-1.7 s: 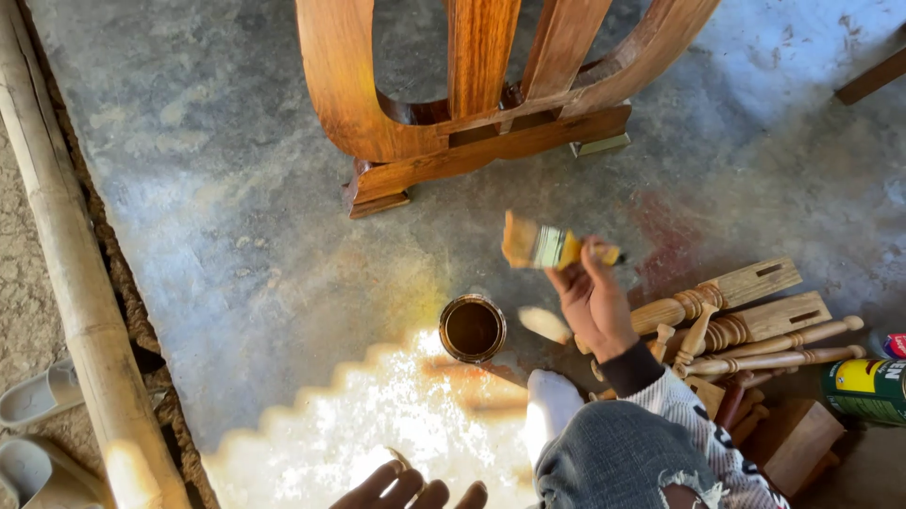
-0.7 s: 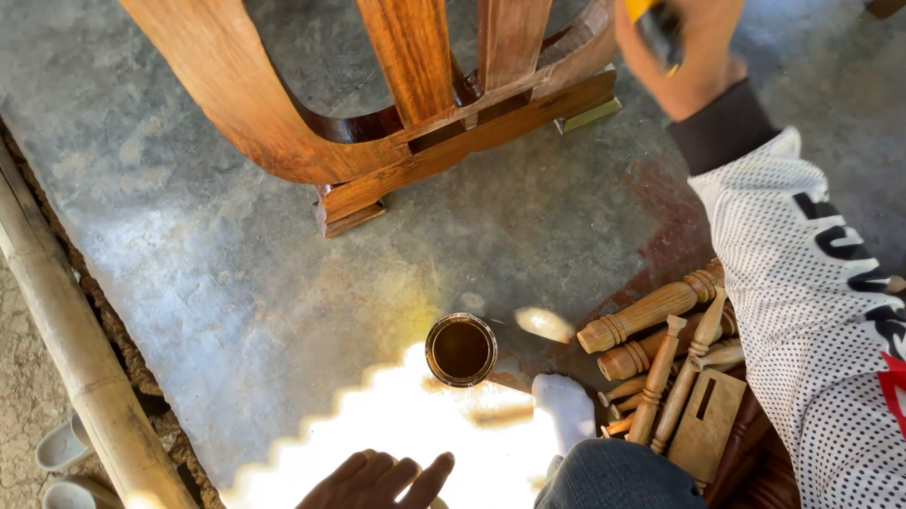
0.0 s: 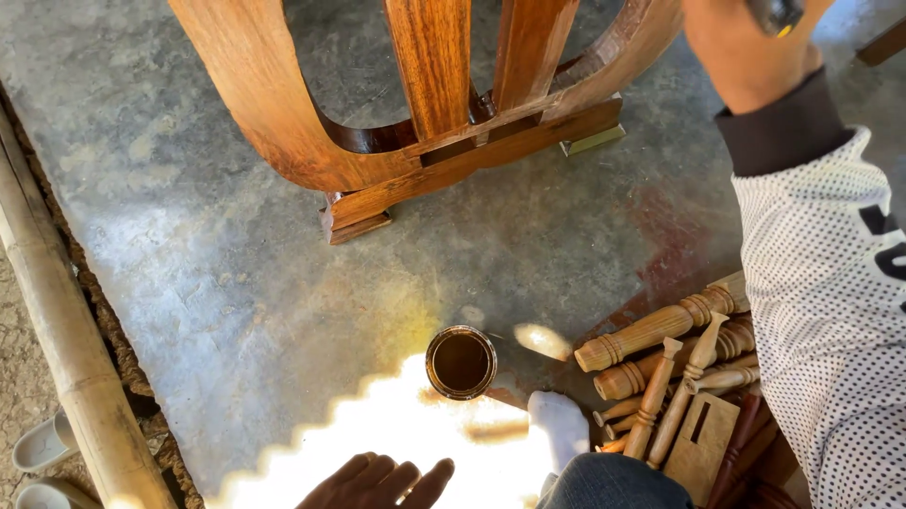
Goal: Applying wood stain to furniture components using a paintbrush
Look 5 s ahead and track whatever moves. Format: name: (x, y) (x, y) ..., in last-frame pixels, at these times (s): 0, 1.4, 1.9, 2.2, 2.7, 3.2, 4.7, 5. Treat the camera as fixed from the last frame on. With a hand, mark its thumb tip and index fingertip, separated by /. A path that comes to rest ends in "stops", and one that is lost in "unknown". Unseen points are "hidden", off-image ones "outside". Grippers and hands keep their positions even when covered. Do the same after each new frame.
yellow-handled paintbrush: (773, 11) outside (619, 39) (676, 25) (558, 144) outside outside (583, 48)
left hand: (425, 503)/(442, 466) (424, 491)/(438, 452) (409, 483)/(437, 448) (403, 492)/(432, 449) (391, 502)/(426, 448) (399, 482)/(425, 441) (396, 484)/(420, 438) (393, 493)/(418, 438)
right hand: (616, 22)/(609, 21) outside (640, 42)/(628, 48) (647, 23)/(654, 8) (568, 164)/(559, 160) outside outside (572, 64)/(570, 75)

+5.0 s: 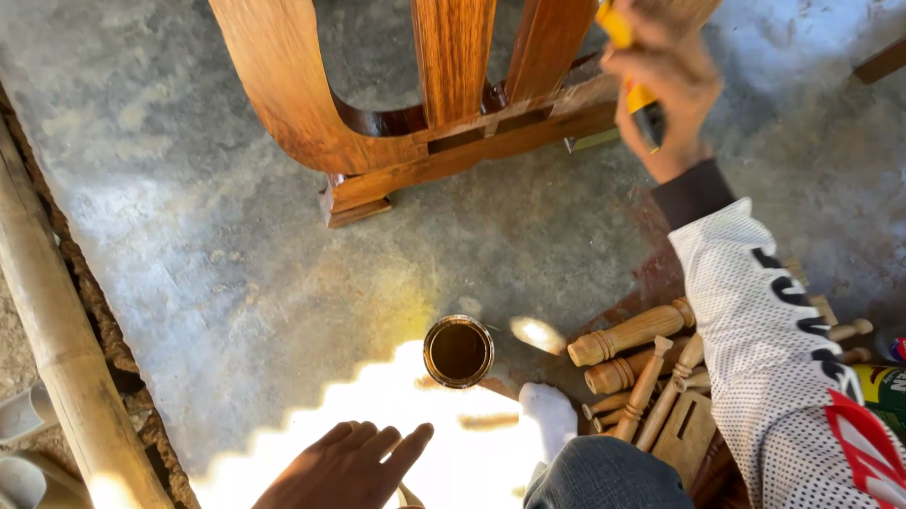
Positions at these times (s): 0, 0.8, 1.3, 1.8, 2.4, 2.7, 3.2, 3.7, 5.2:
yellow-handled paintbrush: (621, 35) (570, 129) (549, 167) (515, 277) (458, 315) (458, 315) (460, 345) (556, 256) (560, 163)
left hand: (393, 478)/(420, 425) (411, 500)/(420, 426) outside/(428, 426) outside/(478, 480) outside/(458, 463) outside/(453, 459) outside/(463, 460) outside/(449, 469) (388, 506)/(434, 455)

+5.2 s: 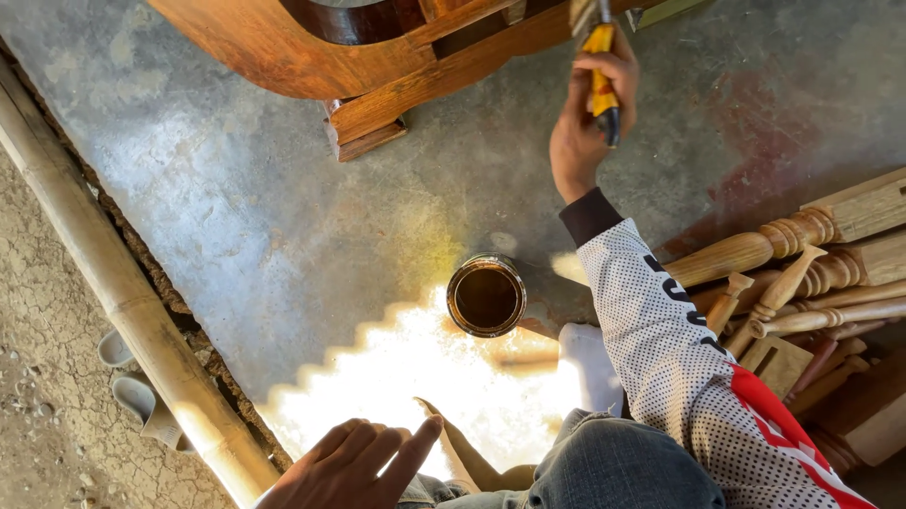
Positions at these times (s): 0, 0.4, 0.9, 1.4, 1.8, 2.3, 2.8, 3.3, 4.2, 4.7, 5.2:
yellow-handled paintbrush: (599, 49) (629, 36) (612, 35) (567, 61) (593, 67) (601, 76) (460, 118) (534, 96) (522, 105) (539, 102) (606, 77)
left hand: (386, 463)/(428, 422) (399, 458)/(425, 419) (395, 449)/(422, 418) (397, 445)/(419, 418) (403, 454)/(419, 419) (390, 449)/(417, 424) (388, 460)/(420, 423) (406, 481)/(423, 422) outside/(413, 418) stops
right hand: (569, 66)/(572, 68) (593, 59)/(596, 60) (575, 56)/(582, 64) (550, 80)/(561, 89) (571, 82)/(585, 93) (571, 85)/(579, 96) (457, 142)/(464, 149) (514, 109)/(520, 127) (505, 125)/(524, 144) (526, 121)/(542, 139) (573, 74)/(578, 84)

